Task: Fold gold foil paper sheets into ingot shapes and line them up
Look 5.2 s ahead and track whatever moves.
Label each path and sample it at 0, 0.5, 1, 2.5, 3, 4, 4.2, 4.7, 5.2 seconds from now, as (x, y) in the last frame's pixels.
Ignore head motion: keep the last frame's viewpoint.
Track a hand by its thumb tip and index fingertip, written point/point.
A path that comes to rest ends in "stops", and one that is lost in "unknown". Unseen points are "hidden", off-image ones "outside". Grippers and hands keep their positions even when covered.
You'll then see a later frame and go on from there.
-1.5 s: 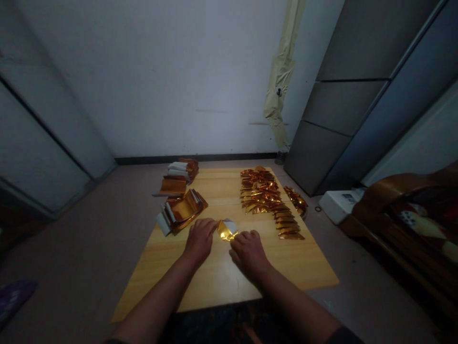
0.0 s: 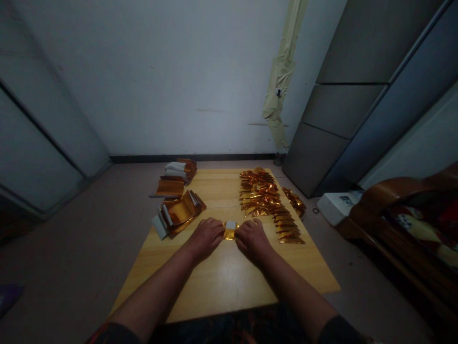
left hand: (222, 236)/(227, 234) (224, 237)/(226, 234) (227, 234)/(226, 233) (223, 230)/(226, 232) (221, 225)/(226, 222) (222, 223)/(225, 220) (223, 223)/(224, 223) (219, 227)/(224, 226) (219, 231)/(221, 235)
right hand: (237, 238)/(237, 237) (234, 238)/(236, 236) (233, 240)/(235, 237) (238, 232)/(236, 232) (237, 225)/(235, 226) (236, 221)/(237, 225) (236, 220)/(237, 224) (240, 227)/(238, 227) (239, 228)/(239, 232)

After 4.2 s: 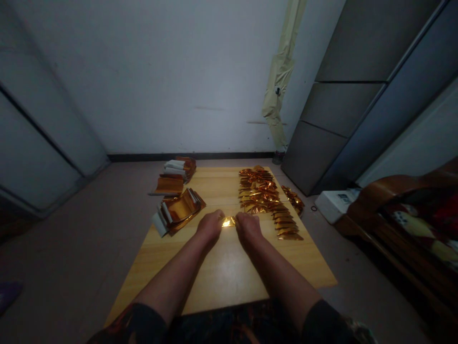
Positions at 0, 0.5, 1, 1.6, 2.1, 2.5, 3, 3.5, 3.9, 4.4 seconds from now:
left hand: (223, 220)/(224, 220) (218, 225)/(223, 224) (219, 228)/(220, 233) (219, 225)/(219, 228) (220, 222)/(219, 226) (219, 223)/(219, 226) (220, 225)/(224, 223) (220, 232)/(224, 234) (226, 229)/(229, 220) unknown
right hand: (235, 218)/(236, 221) (239, 224)/(238, 224) (238, 226)/(238, 229) (238, 223)/(239, 225) (240, 222)/(239, 222) (239, 223)/(239, 223) (237, 223)/(240, 223) (237, 224)/(235, 227) (228, 229)/(227, 227) (229, 232)/(225, 216)

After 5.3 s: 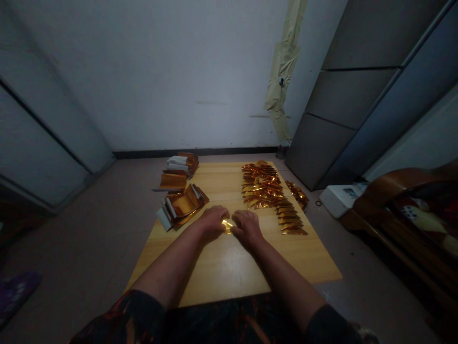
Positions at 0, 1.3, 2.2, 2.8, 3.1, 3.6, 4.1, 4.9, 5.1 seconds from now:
left hand: (225, 228)/(228, 221) (228, 220)/(228, 217) (227, 218)/(226, 223) (224, 215)/(224, 226) (227, 219)/(228, 221) (229, 218)/(230, 219) (229, 218)/(229, 221) (229, 219)/(229, 222) (231, 221)/(231, 221)

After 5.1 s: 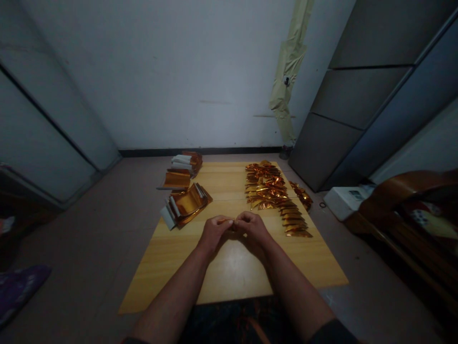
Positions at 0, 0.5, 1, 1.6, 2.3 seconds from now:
left hand: (234, 221)/(234, 221) (231, 221)/(231, 224) (230, 222)/(231, 222) (228, 217)/(227, 228) (225, 215)/(225, 228)

